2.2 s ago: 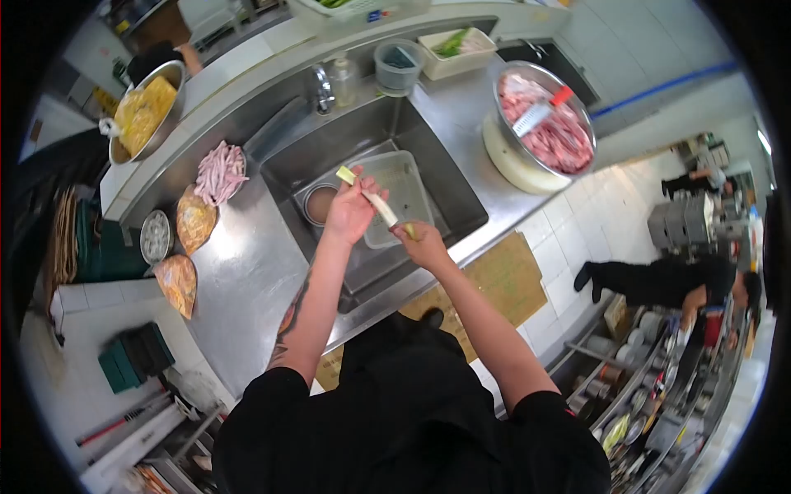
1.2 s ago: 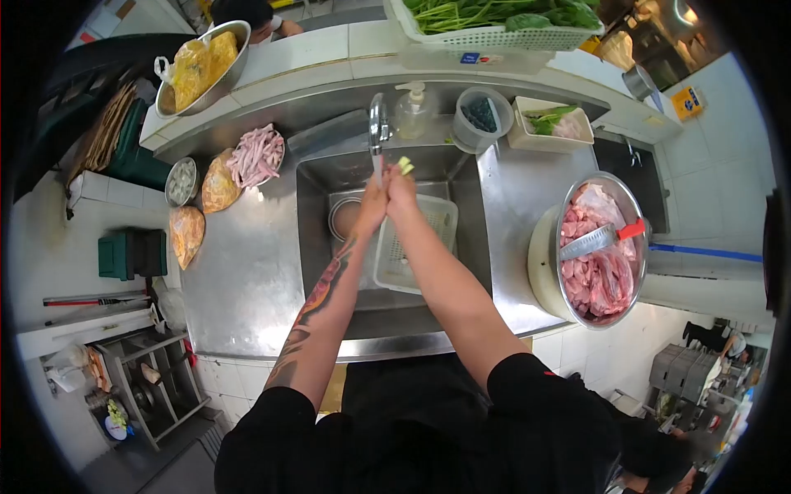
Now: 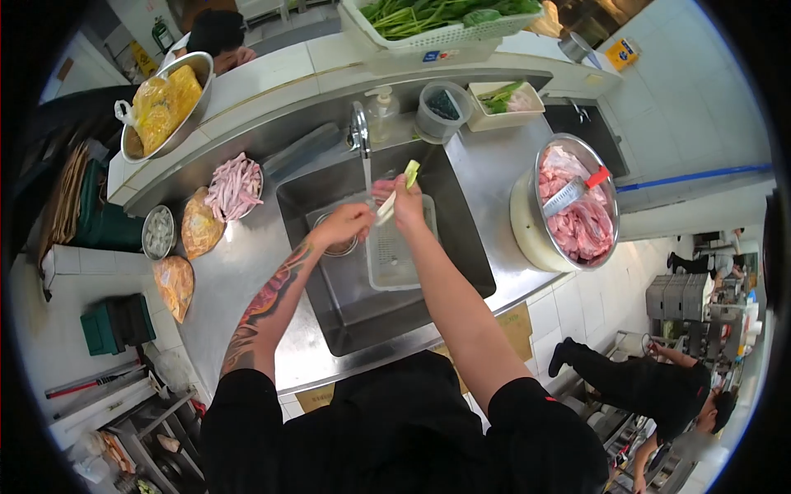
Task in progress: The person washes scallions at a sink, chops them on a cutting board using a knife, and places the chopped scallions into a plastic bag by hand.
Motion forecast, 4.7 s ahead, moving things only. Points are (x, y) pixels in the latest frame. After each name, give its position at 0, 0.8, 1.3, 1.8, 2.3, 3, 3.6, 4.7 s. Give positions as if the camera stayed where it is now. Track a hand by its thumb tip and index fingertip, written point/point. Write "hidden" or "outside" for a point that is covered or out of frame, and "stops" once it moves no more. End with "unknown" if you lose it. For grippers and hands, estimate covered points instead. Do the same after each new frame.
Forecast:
trimmed pale scallion stalks: (395, 194) (497, 306) outside outside outside outside hidden hidden
left hand: (372, 204)/(370, 214) (360, 290)/(364, 278) (508, 424)/(526, 412) (467, 383)/(475, 378) outside outside (508, 463)/(501, 458) outside
right hand: (399, 172)/(389, 178) (493, 307)/(502, 300) outside outside outside outside outside outside

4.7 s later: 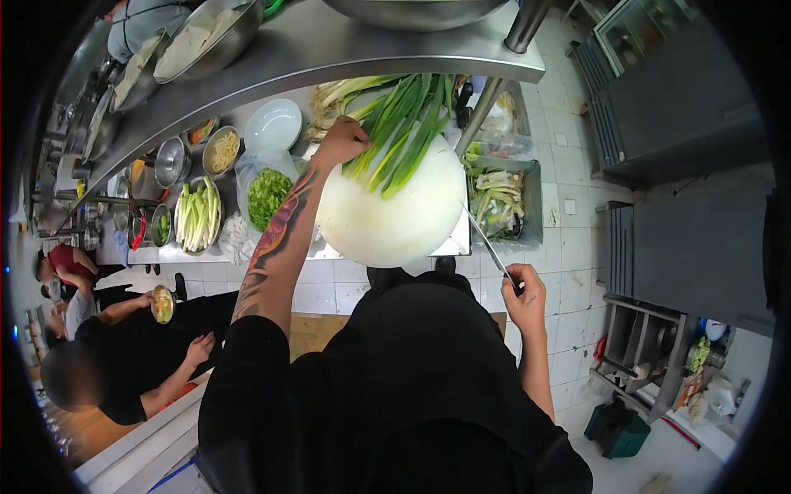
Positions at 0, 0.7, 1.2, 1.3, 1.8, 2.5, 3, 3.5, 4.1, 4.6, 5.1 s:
dark-handled chef's knife: (491, 251) (504, 232) (517, 226) (515, 233) (515, 263) (500, 245) (434, 206) (432, 222) (363, 192) (330, 189) (410, 186)
bunch of green scallion tops: (400, 130) (430, 119) (427, 130) (424, 133) (419, 140) stops
pair of scallions: hidden hidden hidden hidden hidden (371, 102) (371, 173) (368, 196) (365, 195) (359, 187) (377, 185)
left hand: (370, 142)/(362, 138) (418, 177)/(403, 133) (423, 168)/(391, 123) (415, 152)/(382, 118) (345, 84)/(339, 74) (344, 91)/(337, 84) (366, 193)/(347, 191) (360, 228)/(346, 222) (358, 219)/(355, 218) (351, 225)/(353, 219) (411, 231)/(405, 226)
right hand: (508, 278)/(510, 269) (524, 265)/(525, 249) (535, 252)/(536, 242) (528, 256)/(531, 249) (523, 283)/(527, 284) (511, 276)/(513, 266) (465, 237)/(456, 215) (465, 248)/(456, 226) (389, 209)/(392, 199) (362, 207)/(371, 199) (457, 210)/(455, 196)

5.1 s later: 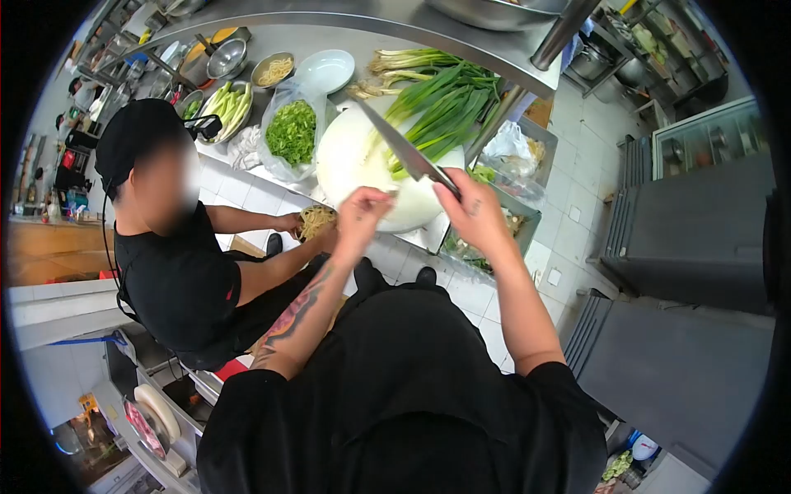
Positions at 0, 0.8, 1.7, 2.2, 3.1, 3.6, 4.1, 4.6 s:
dark-handled chef's knife: (408, 153) (410, 105) (376, 123) (391, 201) (407, 185) stops
pair of scallions: (379, 133) (379, 126) (344, 148) (331, 195) (416, 209) (467, 221) (473, 201) (454, 277)
scallion outer layer: hidden hidden hidden hidden hidden (487, 203) (546, 227) (482, 262)
left hand: (393, 198)/(389, 191) (373, 136)/(372, 122) (350, 159)/(347, 145) (340, 193)/(338, 177) (440, 218)/(434, 198) (475, 212)/(478, 199) (468, 175)/(468, 171) (442, 234)/(458, 230)
right hand: (436, 185)/(441, 175) (424, 120)/(432, 121) (384, 128)/(395, 128) (412, 227)/(406, 202) (435, 208)/(436, 206) (477, 206)/(471, 214) (562, 216)/(551, 220) (475, 265)/(488, 253)

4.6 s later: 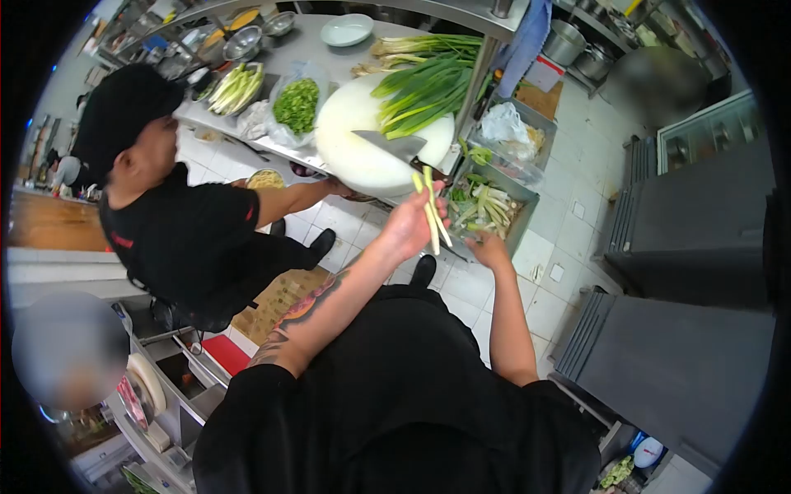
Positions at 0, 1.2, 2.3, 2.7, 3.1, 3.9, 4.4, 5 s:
pair of scallions: (431, 210) (198, 451) (219, 466) (210, 471) (211, 479) (212, 476) (212, 475) (221, 457)
left hand: (426, 183)/(443, 182) (190, 445)/(193, 440) (210, 463)/(211, 463) (208, 467)/(208, 464) (209, 479)/(208, 474) (206, 475)/(207, 471) (213, 470)/(213, 466) (218, 488)/(219, 481)
right hand: (467, 235)/(482, 225) (209, 405)/(209, 396) (205, 449)/(206, 443) (205, 467)/(208, 463) (208, 479)/(216, 475) (212, 470)/(217, 468) (216, 476)/(212, 473) (223, 454)/(223, 452)

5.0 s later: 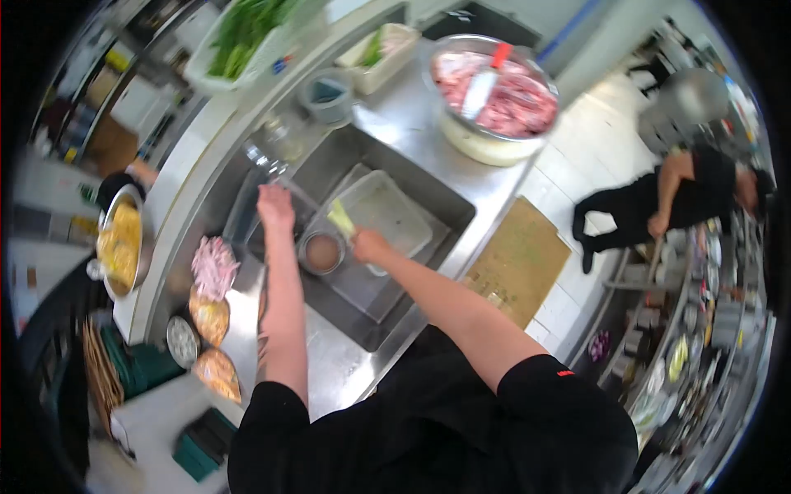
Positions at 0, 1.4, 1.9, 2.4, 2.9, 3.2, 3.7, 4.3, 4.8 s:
pair of scallions: (344, 224) (362, 268) (522, 223) (535, 282) (501, 353) (548, 405) (580, 446) (605, 478) (616, 475)
left hand: (259, 181)/(270, 178) (374, 264)/(374, 265) (538, 218)/(539, 213) (540, 292)/(537, 290) (497, 360)/(492, 356) (552, 408)/(546, 406) (520, 374)/(518, 368) (608, 481)/(605, 480) (617, 479)/(615, 479)
right hand: (354, 236)/(354, 231) (542, 329)/(531, 325) (502, 395)/(502, 391) (429, 450)/(429, 447) outside outside (457, 488)/(451, 486) (593, 485)/(593, 482) (607, 480)/(602, 478)

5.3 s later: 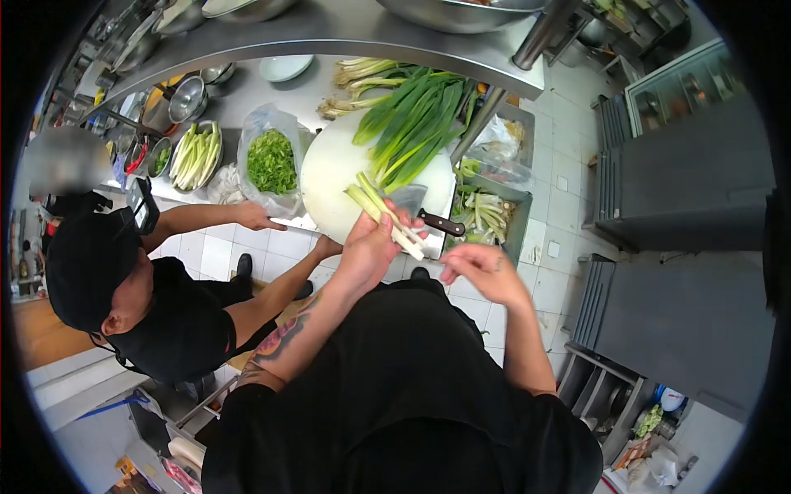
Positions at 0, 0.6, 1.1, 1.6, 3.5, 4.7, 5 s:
pair of scallions: (386, 216) (423, 217) (323, 241) (178, 172) hidden hidden hidden
left hand: (388, 210)/(395, 203) (419, 203)/(423, 189) (317, 235)/(325, 219) (184, 178)/(177, 165) (286, 296)/(291, 294) (322, 121)/(322, 117) (420, 203)/(429, 189)
right hand: (451, 256)/(442, 262) (463, 263)/(482, 208) (394, 275)/(386, 231) (304, 223)/(300, 207) (563, 246)/(562, 244) (407, 229)/(412, 212) (460, 199)/(439, 193)

